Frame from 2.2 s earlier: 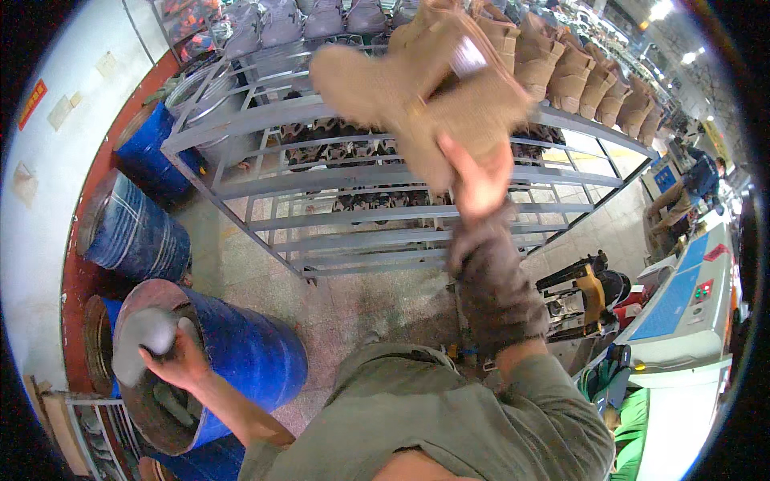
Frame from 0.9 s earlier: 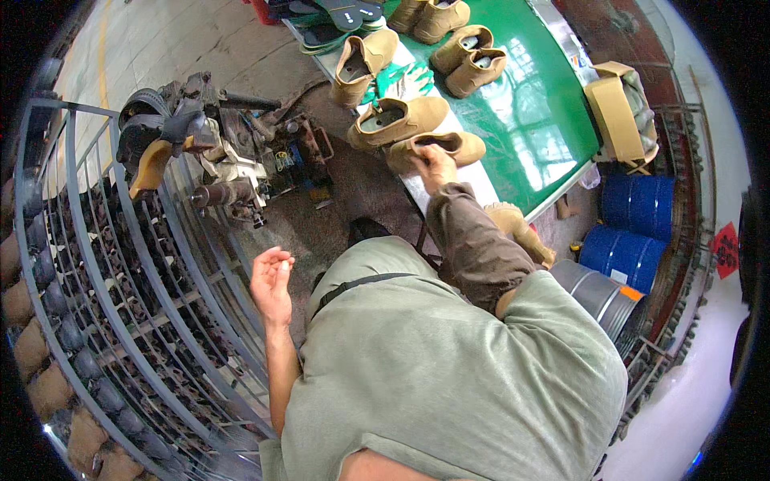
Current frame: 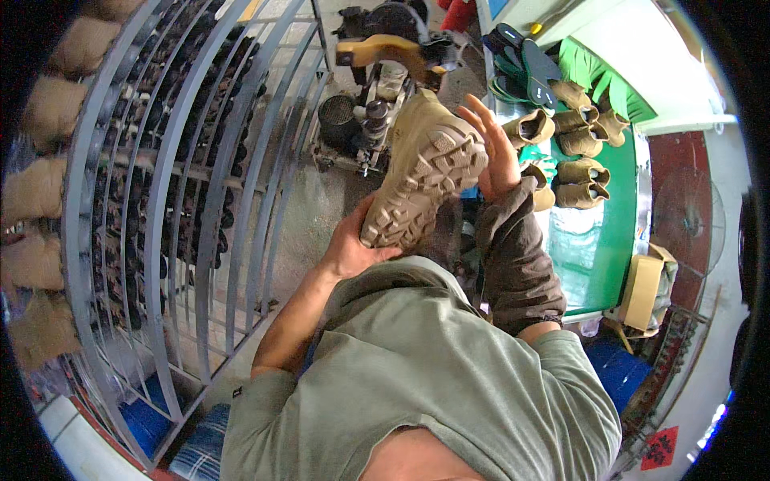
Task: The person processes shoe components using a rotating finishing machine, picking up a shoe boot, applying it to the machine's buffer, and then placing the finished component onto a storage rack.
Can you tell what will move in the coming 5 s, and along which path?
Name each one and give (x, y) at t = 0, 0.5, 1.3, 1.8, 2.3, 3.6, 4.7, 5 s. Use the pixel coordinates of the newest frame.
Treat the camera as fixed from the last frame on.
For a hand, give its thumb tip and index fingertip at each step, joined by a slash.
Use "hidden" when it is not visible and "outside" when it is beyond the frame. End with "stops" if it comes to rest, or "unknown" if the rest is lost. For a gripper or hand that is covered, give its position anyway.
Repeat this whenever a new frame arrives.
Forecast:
tan suede boot: (421, 174) (390, 135) (382, 148) (368, 146) (371, 153) (425, 220) (84, 414) (47, 389)
grey shoe last: hidden hidden hidden hidden hidden (417, 128) outside hidden
left hand: (403, 253)/(387, 194) (395, 200)/(366, 157) (377, 183)/(368, 153) (372, 196)/(364, 157) (383, 204)/(364, 162) (377, 204)/(374, 172) outside (235, 411)/(209, 402)
right hand: (492, 113)/(459, 102) (396, 60)/(408, 67) (367, 65)/(371, 54) (360, 81)/(358, 58) (355, 116)/(363, 72) (453, 223)/(460, 180) (84, 395)/(53, 357) (73, 383)/(38, 357)

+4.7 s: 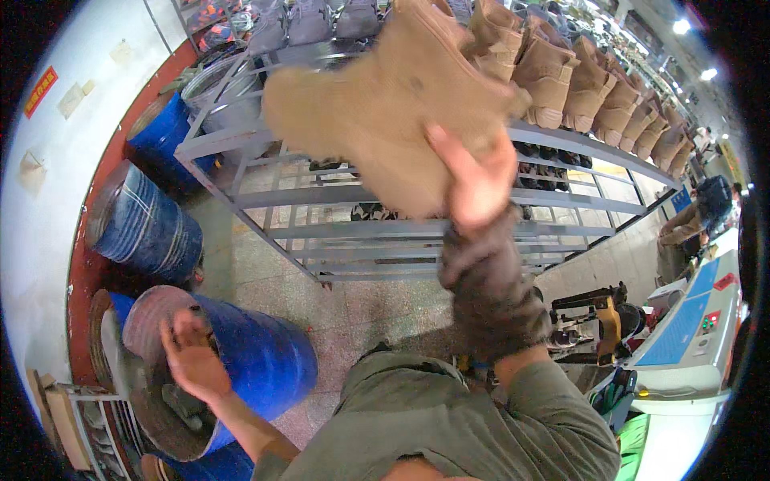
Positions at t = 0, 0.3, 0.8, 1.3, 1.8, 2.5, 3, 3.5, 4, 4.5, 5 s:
tan suede boot: (397, 114) (364, 37) hidden hidden hidden (356, 59) stops
tan suede boot: outside outside outside outside outside (568, 376) (564, 357) (572, 354) (564, 356) (562, 356) (559, 350)
left hand: (174, 357)/(166, 320) (324, 304)/(318, 268) (367, 329)/(374, 320) (453, 345)/(459, 336) (526, 405)/(529, 405) (520, 397)/(548, 356) (538, 384)/(551, 343) (556, 375)/(561, 343) (544, 373)/(554, 341) (530, 374)/(544, 340) (526, 371)/(545, 344)
right hand: (431, 134)/(452, 94) (337, 77)/(388, 37) (486, 393)/(496, 384) outside outside (613, 381)/(604, 364) (609, 328)/(605, 336) (609, 319)/(610, 320) (602, 319)/(602, 314) (597, 327)/(605, 319) (571, 336)/(600, 325)

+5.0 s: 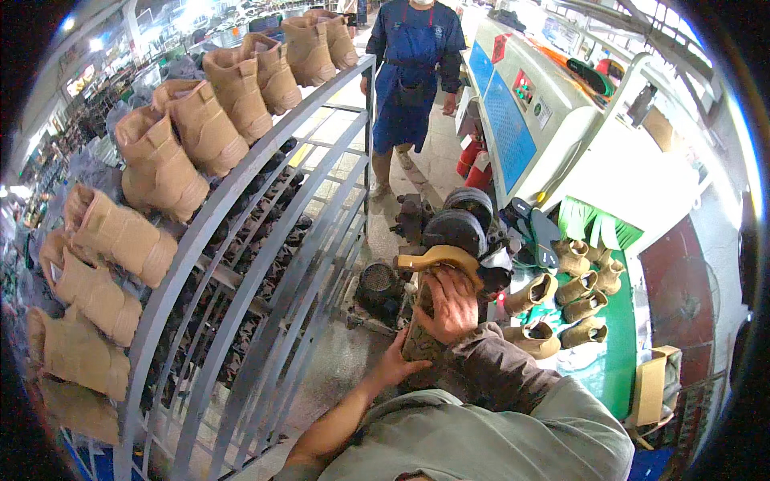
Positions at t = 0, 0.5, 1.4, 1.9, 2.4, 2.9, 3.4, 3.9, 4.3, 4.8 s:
tan suede boot: (427, 325) (448, 315) (469, 365) (419, 355) outside (78, 451) stops
grey shoe last: hidden hidden (454, 296) (441, 314) hidden hidden hidden hidden hidden hidden
tan suede boot: (584, 333) (584, 333) (584, 333) (584, 333) (584, 333) (584, 333) (584, 333) (584, 338) (599, 332) (555, 307)
left hand: (429, 362)/(416, 323) (453, 351)/(441, 329) (446, 325)/(441, 310) (450, 321)/(443, 307) outside outside (343, 435)/(338, 427) (372, 382)/(366, 373) (465, 338)/(464, 328) (512, 335)/(519, 308)
right hand: (419, 310)/(429, 273) (417, 265)/(438, 249) (486, 366)/(487, 349) (447, 352)/(435, 337) (155, 480)/(133, 458) outside/(119, 474) (496, 334)/(498, 324) (570, 353)/(577, 351) (613, 327)/(612, 324) (591, 273)/(578, 257)

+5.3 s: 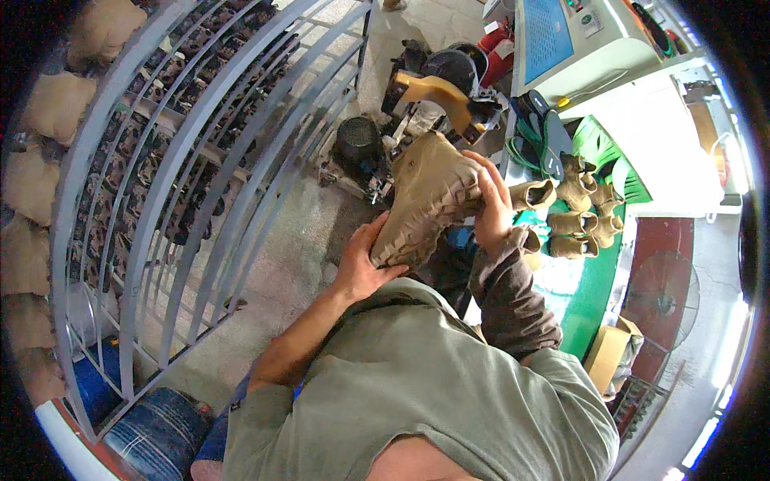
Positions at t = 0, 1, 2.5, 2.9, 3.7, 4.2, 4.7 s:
tan suede boot: (427, 198) (410, 177) (403, 184) (436, 187) (429, 227) (440, 242) (355, 240)
grey shoe last: hidden hidden hidden hidden (423, 144) (446, 161) (256, 340)
left hand: (405, 267)/(388, 211) (408, 206)/(394, 176) (410, 222)/(391, 182) (441, 219)/(418, 177) (388, 256)/(395, 219) (443, 164)/(445, 160) (320, 368)/(288, 325)
right hand: (483, 167)/(467, 150) (420, 91)/(424, 83) (395, 151)/(411, 108) (399, 119)/(444, 105) (441, 235)/(461, 183) (453, 260)/(461, 240) (375, 259)/(355, 232)

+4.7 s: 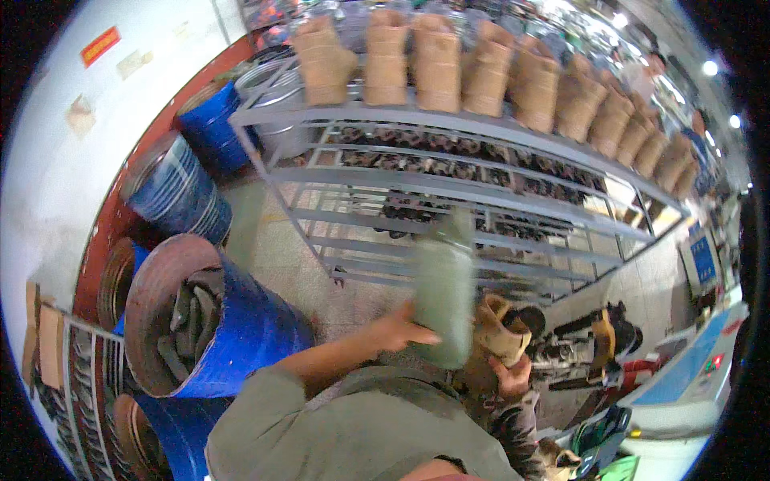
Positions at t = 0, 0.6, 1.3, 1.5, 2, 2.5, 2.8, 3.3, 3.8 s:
tan suede boot: (496, 343) (280, 53) hidden hidden hidden (278, 75) stops
tan suede boot: outside outside outside outside outside outside (575, 441) (551, 368) (551, 362)
left hand: (429, 344)/(449, 311) (270, 284)/(271, 259) (373, 318)/(375, 318) (430, 349)/(435, 344) (469, 370)/(480, 357) (558, 430)/(565, 428) (559, 406)/(575, 407) (510, 385)/(534, 348) (544, 370)/(545, 348)
right hand: (490, 361)/(501, 340) (281, 75)/(305, 51) (484, 420)/(494, 414) (496, 477)/(507, 477) outside outside (625, 449)/(631, 438) (599, 358)/(593, 353) (600, 322)/(605, 325)

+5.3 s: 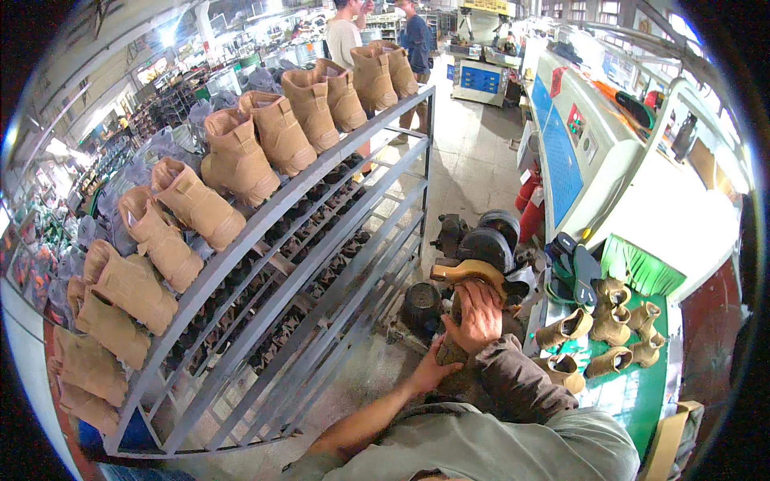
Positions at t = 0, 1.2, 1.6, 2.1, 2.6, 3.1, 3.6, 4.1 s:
tan suede boot: (457, 337) (478, 382) (500, 373) (431, 362) (427, 193) (416, 129) (408, 125) hidden
grey shoe last: hidden (481, 314) (489, 306) outside hidden hidden hidden hidden
left hand: (461, 365)/(450, 334) (447, 394)/(458, 360) (497, 305)/(499, 306) outside (327, 437)/(326, 432) (355, 430)/(353, 425) (342, 398)/(344, 397) (367, 391)/(364, 388)
right hand: (448, 317)/(460, 285) (495, 380)/(501, 355) (498, 386)/(505, 368) (455, 351)/(445, 336) (447, 203)/(442, 184) (414, 131)/(419, 124) (461, 172)/(460, 158) (602, 358)/(612, 354)

